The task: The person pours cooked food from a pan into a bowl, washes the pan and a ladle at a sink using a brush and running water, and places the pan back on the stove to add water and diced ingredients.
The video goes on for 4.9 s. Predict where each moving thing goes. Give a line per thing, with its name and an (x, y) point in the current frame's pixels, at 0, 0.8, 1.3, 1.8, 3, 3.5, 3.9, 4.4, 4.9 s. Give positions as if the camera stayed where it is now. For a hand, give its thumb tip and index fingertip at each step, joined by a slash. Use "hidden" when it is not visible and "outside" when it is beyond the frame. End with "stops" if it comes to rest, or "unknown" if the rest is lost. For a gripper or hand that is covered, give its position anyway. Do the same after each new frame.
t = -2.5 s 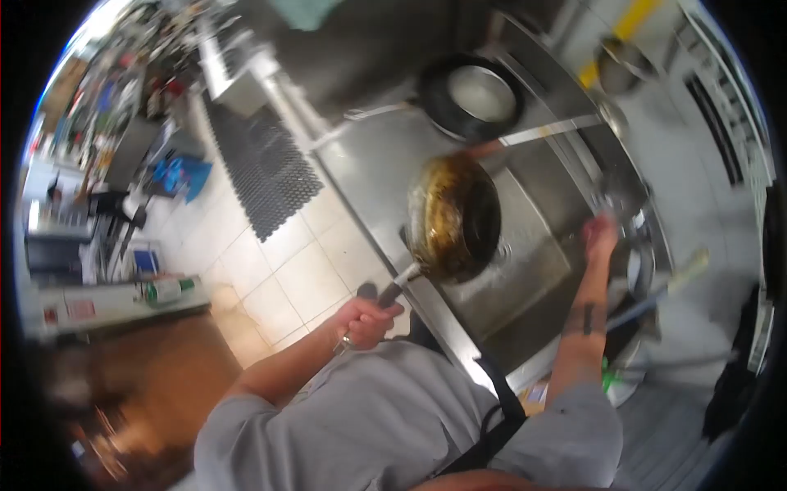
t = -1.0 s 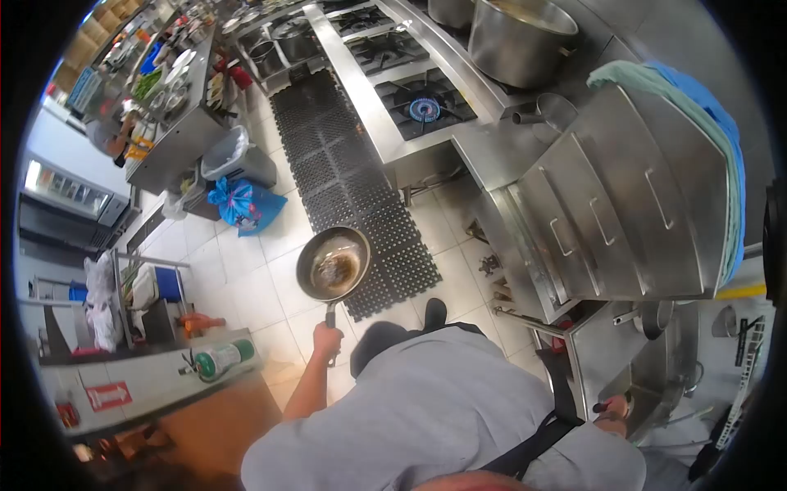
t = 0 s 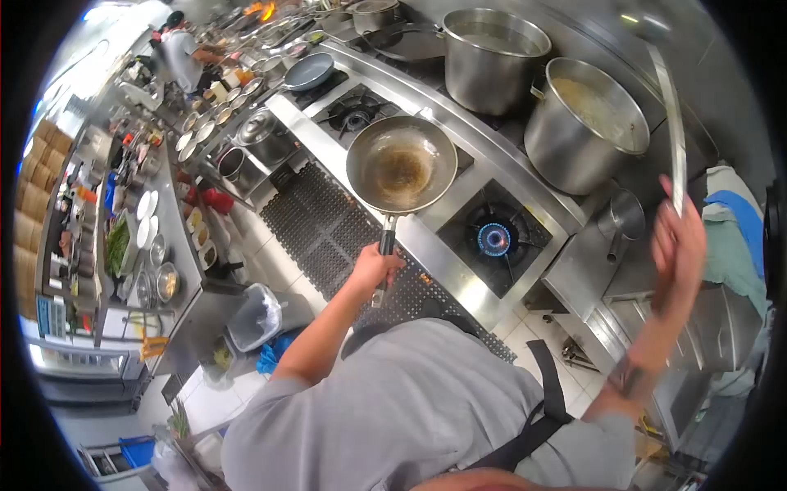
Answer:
stained metal frying pan with black handle: (401, 166) (422, 83) (428, 73) (434, 70) stops
long steel ladle with wooden handle: (674, 129) (488, 32) (470, 15) (418, 52) (478, 15) (438, 48) (494, 44) (478, 22) (451, 18)
left hand: (402, 260)/(391, 257) (348, 120)/(344, 116) (351, 105)/(348, 102) stops
right hand: (672, 208)/(668, 188) (482, 22)/(486, 24) outside/(450, 8) (393, 50)/(404, 56) outside/(464, 5) (402, 51)/(429, 48) (484, 55)/(491, 44) (477, 6)/(476, 12) outside/(431, 9)

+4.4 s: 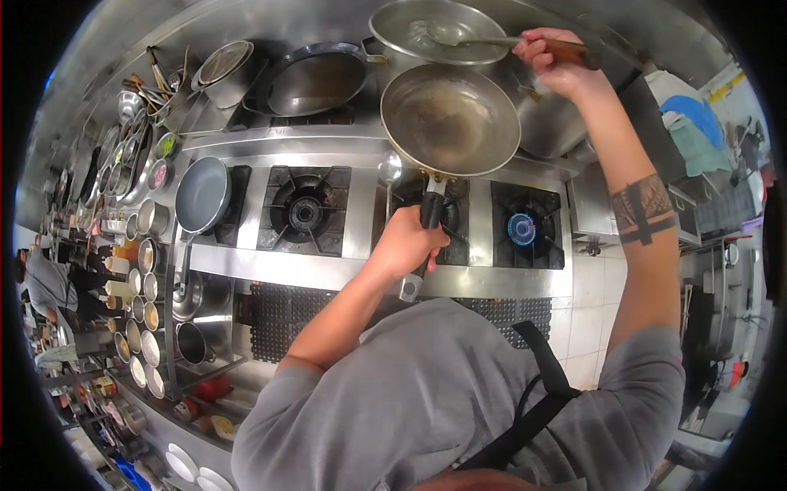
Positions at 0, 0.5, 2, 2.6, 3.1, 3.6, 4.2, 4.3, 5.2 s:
stained metal frying pan with black handle: (450, 120) (452, 121) (499, 153) (533, 221) (536, 223) (536, 223) hidden hidden hidden
long steel ladle with wooden handle: (498, 43) (586, 96) (660, 157) (595, 260) (580, 256) (556, 269) hidden hidden hidden
left hand: (447, 239)/(437, 236) (450, 239)/(441, 239) (523, 262)/(517, 264) (544, 297)/(539, 298) (488, 302)/(469, 304) (465, 317)/(461, 314) (343, 424)/(346, 420) (342, 429)/(344, 425) (231, 458)/(231, 456)
right hand: (528, 34)/(525, 41) (629, 104)/(622, 119) (691, 151)/(672, 151) (607, 298)/(605, 279) (578, 308)/(580, 305) (564, 301)/(562, 295) outside outside outside

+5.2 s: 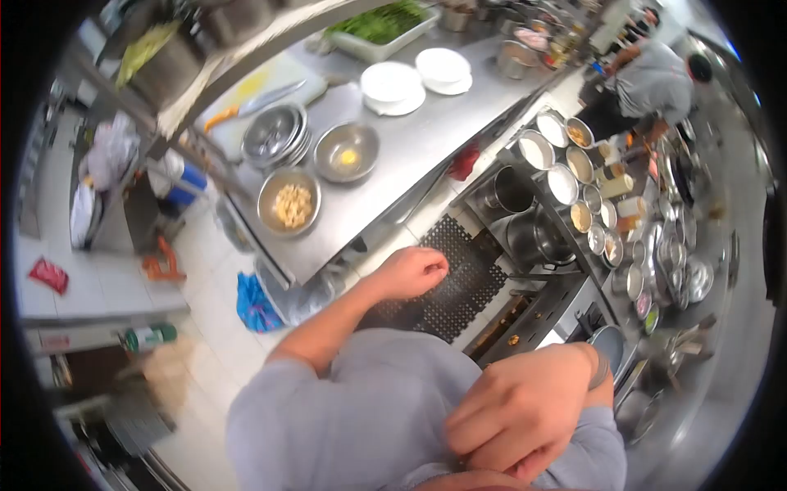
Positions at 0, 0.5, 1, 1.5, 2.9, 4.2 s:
small steel mixing bowl: (289, 201) (289, 201) (289, 201) (289, 201) (292, 212) (344, 442)
left hand: (444, 274)/(444, 269) (418, 285)/(418, 286) (427, 304)/(429, 306) (429, 311)/(433, 307) (291, 237)/(296, 236) (317, 442)/(325, 438)
right hand: (499, 486)/(502, 455) (408, 442)/(351, 413) (319, 440)/(292, 395) (397, 418)/(403, 402) (396, 395)/(404, 387) outside

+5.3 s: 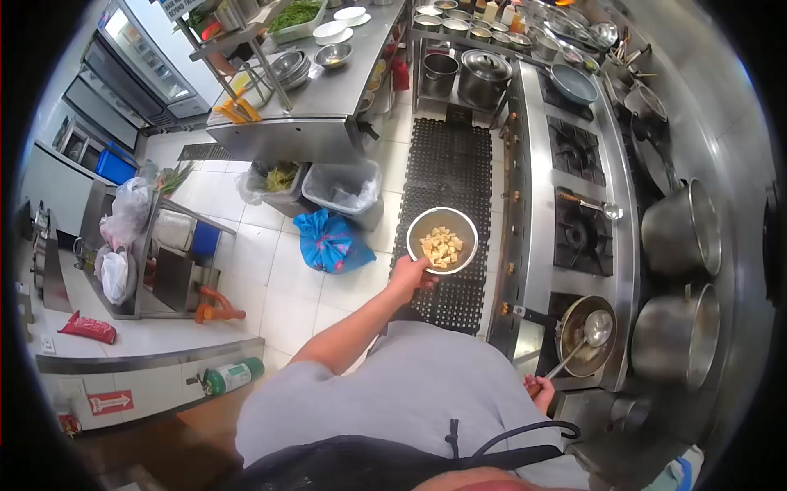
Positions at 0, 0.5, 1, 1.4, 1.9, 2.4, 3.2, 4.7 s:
long steel ladle with wooden handle: (567, 360) (554, 329) (545, 331) (540, 326) (561, 333) (562, 334) (565, 335) (606, 414)
small steel mixing bowl: (441, 241) (445, 175) (440, 169) (430, 175) (370, 169) (317, 201) (357, 195) (614, 323)
left hand: (429, 262)/(432, 259) (437, 206)/(441, 207) (432, 198)/(436, 201) (421, 203)/(425, 205) (370, 195)/(377, 195) (325, 222)/(332, 221) (356, 219)/(362, 218) (600, 313)/(599, 308)
right hand: (539, 378)/(536, 381) (543, 356)/(537, 357) (527, 362)/(526, 361) (530, 351)/(526, 352) (540, 325)/(540, 328) (538, 301)/(538, 305) (537, 315)/(535, 319) (567, 454)/(582, 443)

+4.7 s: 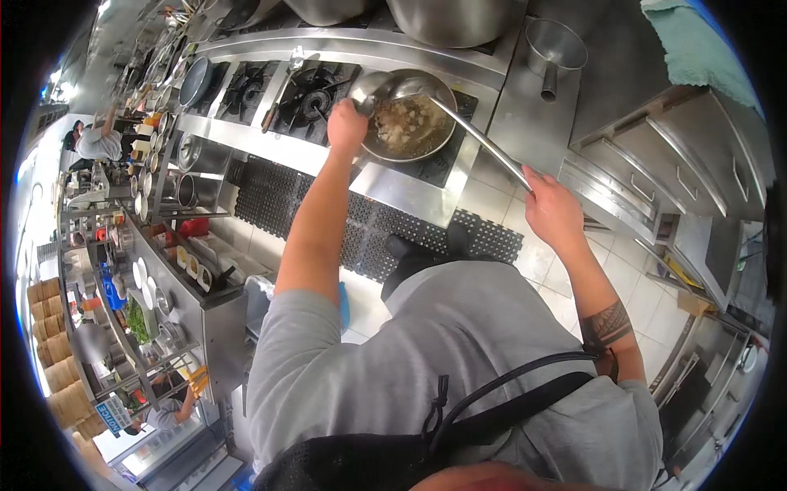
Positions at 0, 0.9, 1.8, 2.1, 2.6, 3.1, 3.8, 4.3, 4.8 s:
long steel ladle with wooden handle: (473, 133) (458, 162) (357, 179) (325, 198) hidden hidden hidden hidden hidden
small steel mixing bowl: (371, 93) (262, 203) (189, 319) stops
left hand: (358, 113)/(353, 112) (269, 223)/(272, 219) (192, 320)/(196, 318) (188, 294)/(193, 292) (190, 254)/(192, 255) (202, 237)/(205, 237) (190, 276)/(193, 276) (187, 254)/(188, 255) (186, 264)/(183, 270)
right hand: (531, 196)/(527, 167) (475, 216)/(485, 221) (424, 177)/(432, 174) (273, 125)/(279, 114) (194, 202)/(196, 202) (223, 200)/(226, 200) (239, 202)/(242, 202) (245, 203)/(247, 203) (247, 199)/(250, 199)

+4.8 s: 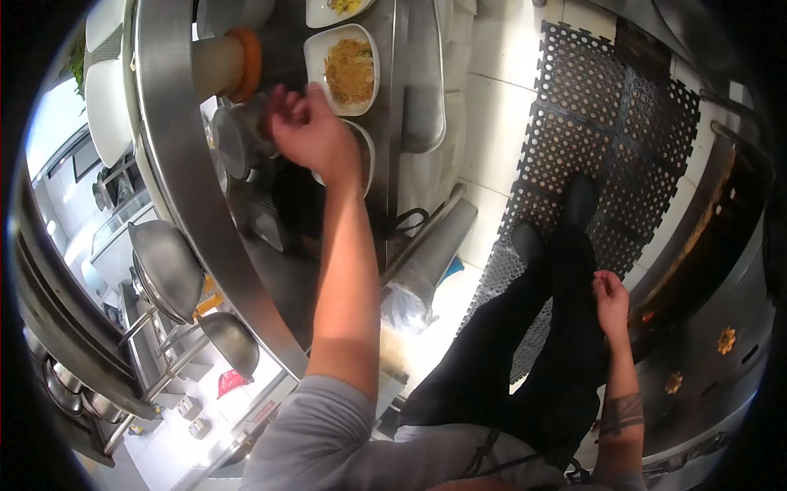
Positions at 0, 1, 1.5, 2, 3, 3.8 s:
plastic container with orange lid: hidden (237, 59) (256, 51) (252, 52) hidden outside
left hand: (319, 86)/(289, 86) outside (304, 56)/(272, 57) (267, 88)/(255, 91) outside outside
right hand: (598, 281)/(597, 276) (627, 258)/(626, 254) (636, 262)/(634, 256) (623, 263)/(622, 259) outside outside

